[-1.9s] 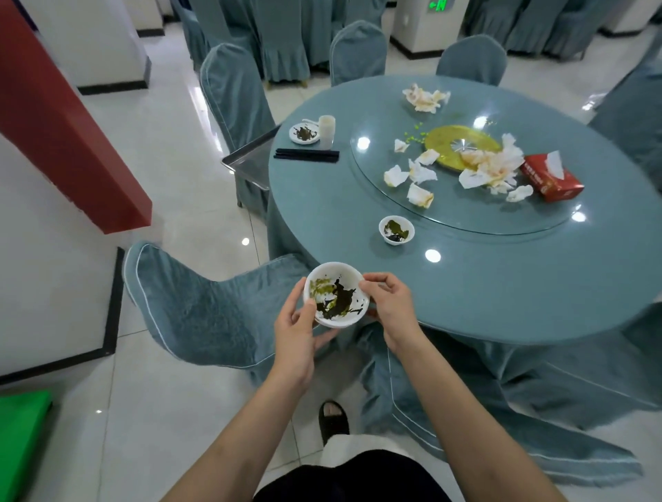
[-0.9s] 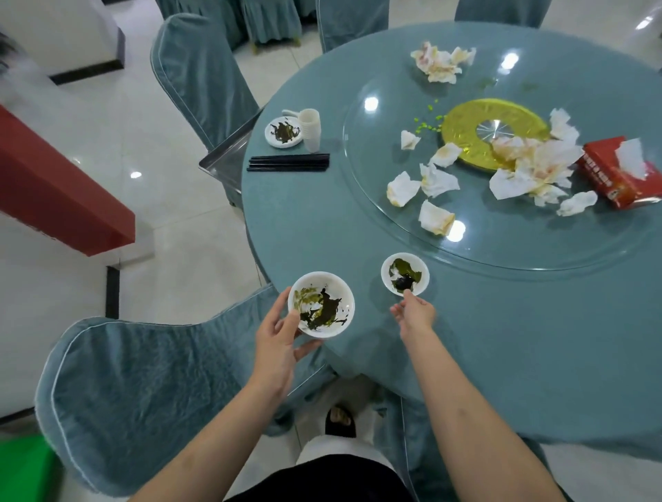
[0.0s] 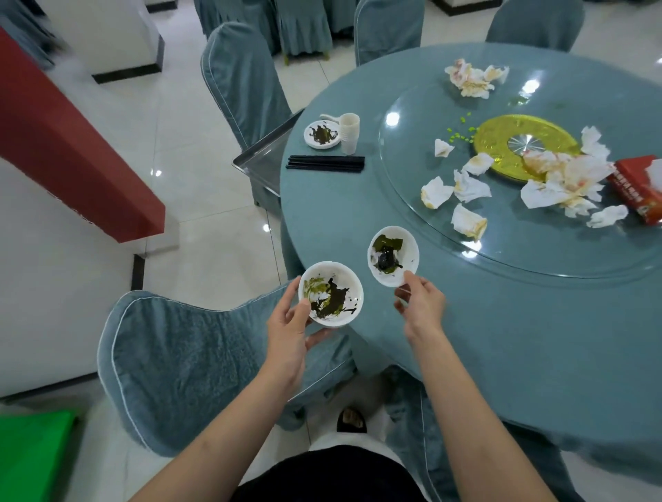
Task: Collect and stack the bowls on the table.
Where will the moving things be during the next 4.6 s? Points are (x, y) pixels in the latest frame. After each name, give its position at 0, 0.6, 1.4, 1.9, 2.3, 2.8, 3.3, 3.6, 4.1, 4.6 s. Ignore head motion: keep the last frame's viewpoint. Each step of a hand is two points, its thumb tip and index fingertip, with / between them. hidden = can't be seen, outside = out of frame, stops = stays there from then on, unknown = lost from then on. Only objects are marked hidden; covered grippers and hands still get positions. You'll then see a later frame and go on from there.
white bowl with dark sauce and green smears: (331, 294) (115, 393) outside outside (3, 198) (55, 136) (147, 90) hidden hidden hidden
white bowl with green leaves: (393, 256) (159, 336) outside outside (4, 193) (56, 132) (149, 87) (199, 68) (243, 56) (267, 56)
left hand: (308, 300)/(305, 279) (94, 394)/(87, 362) outside outside outside (28, 127)/(39, 117) (129, 79)/(139, 74) (184, 62)/(192, 53) (230, 51)/(240, 48) (257, 53)/(265, 54)
right hand: (407, 274)/(404, 279) (180, 340)/(182, 348) outside outside (35, 189)/(40, 191) (81, 135)/(85, 134) (166, 93)/(169, 91) (215, 75)/(217, 74) (253, 59)/(255, 60) (277, 58)/(278, 57)

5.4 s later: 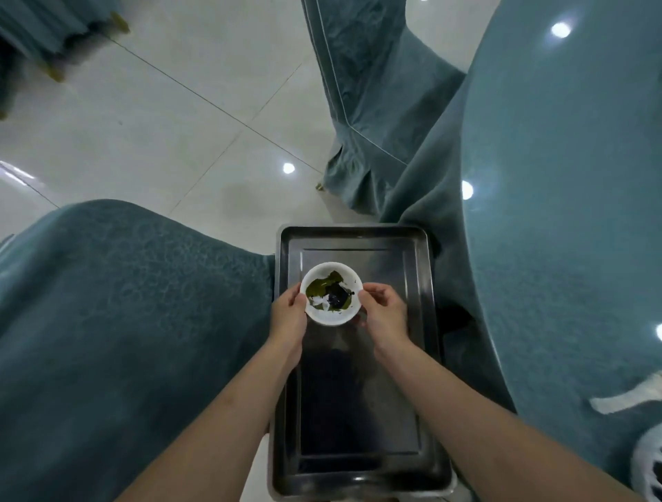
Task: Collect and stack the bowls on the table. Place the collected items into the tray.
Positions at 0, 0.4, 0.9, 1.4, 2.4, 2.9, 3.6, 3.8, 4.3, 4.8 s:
white bowl with green leaves: (332, 293) (316, 267) (314, 260) stops
white soup spoon: (633, 396) (633, 396) (633, 396) (633, 396) (633, 396) (653, 388) (637, 402) (649, 418) (630, 408) (551, 365)
small white plate with dark sauce: (651, 468) (651, 468) (651, 468) (651, 468) (651, 468) (651, 468) (651, 468) outside outside (614, 426)
left hand: (303, 297)/(314, 284) (291, 267)/(297, 257) (287, 259)/(289, 255) (287, 264)/(294, 263) (602, 407)/(608, 406) (626, 398)/(610, 383) (615, 426)/(602, 422) (622, 438)/(615, 438) (597, 440)/(588, 434) (520, 404)/(520, 403)
right hand: (361, 294)/(362, 288) (339, 271)/(340, 267) (336, 264)/(337, 260) (352, 271)/(347, 264) outside outside outside outside outside (640, 499)/(627, 483)

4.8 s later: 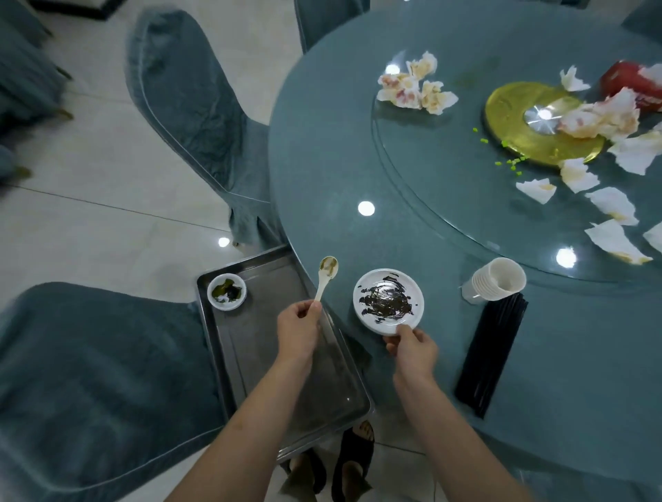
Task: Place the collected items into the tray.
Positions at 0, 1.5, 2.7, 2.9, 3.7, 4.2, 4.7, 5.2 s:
white soup spoon: (325, 277) (230, 310) (233, 327) (227, 332) (230, 323) (232, 329) stops
small white plate with dark sauce: (388, 301) (270, 284) stops
left hand: (315, 303)/(319, 304) (229, 328)/(233, 327) (236, 346)/(238, 344) (233, 349)/(237, 346) (236, 339)/(236, 341) (239, 347)/(240, 347) (225, 350)/(228, 352) (207, 314)/(215, 314)
right hand: (399, 329)/(396, 326) (283, 297)/(280, 295) (276, 315)/(271, 314) (275, 322)/(270, 320) (276, 326)/(271, 324) (276, 328)/(271, 327) (269, 324)/(264, 322) (262, 314)/(259, 307)

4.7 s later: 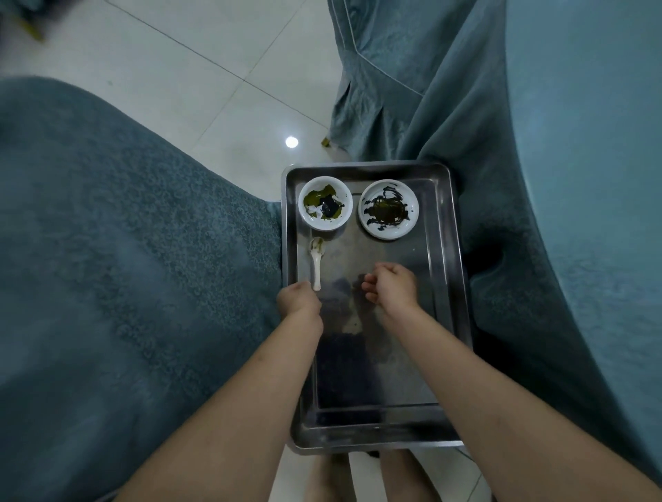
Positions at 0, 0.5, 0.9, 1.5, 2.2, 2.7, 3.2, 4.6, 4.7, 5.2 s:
stack of white paper cups: hidden outside outside outside outside outside (450, 253) (355, 253) stops
left hand: (307, 285)/(308, 286) (339, 245)/(349, 247) (592, 328)/(597, 327) outside outside outside (439, 247)/(453, 234) (353, 264)/(359, 246) (353, 266)/(359, 247) (352, 258)/(353, 243)
right hand: (380, 272)/(374, 267) (444, 282)/(442, 265) outside outside outside outside (473, 313)/(505, 232) (362, 259)/(364, 241) (361, 260)/(364, 243) (378, 259)/(379, 242)

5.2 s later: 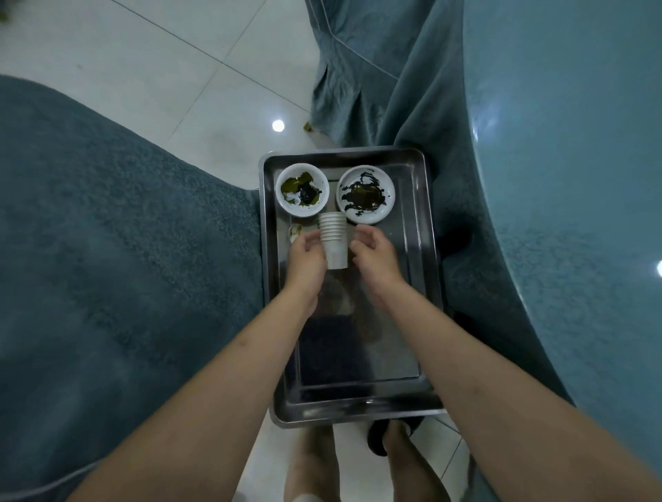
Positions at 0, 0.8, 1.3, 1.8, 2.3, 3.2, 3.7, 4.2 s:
left hand: (326, 244)/(327, 230) (583, 371)/(616, 359) outside outside outside outside outside outside
right hand: (352, 244)/(353, 228) outside outside outside outside outside outside outside

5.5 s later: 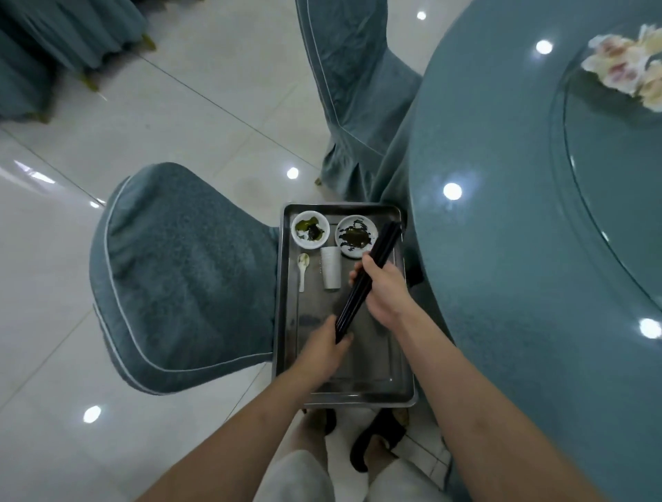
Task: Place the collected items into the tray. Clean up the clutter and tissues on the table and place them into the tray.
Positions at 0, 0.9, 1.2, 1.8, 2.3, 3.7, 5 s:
left hand: (352, 333)/(350, 323) (338, 301)/(341, 310) (342, 298)/(345, 302) (338, 293)/(342, 290) (334, 283)/(339, 278) (589, 302)/(603, 299) outside
right hand: (364, 259)/(360, 259) (368, 283)/(365, 282) (373, 274)/(370, 271) (382, 275)/(376, 269) (376, 269)/(380, 261) outside outside

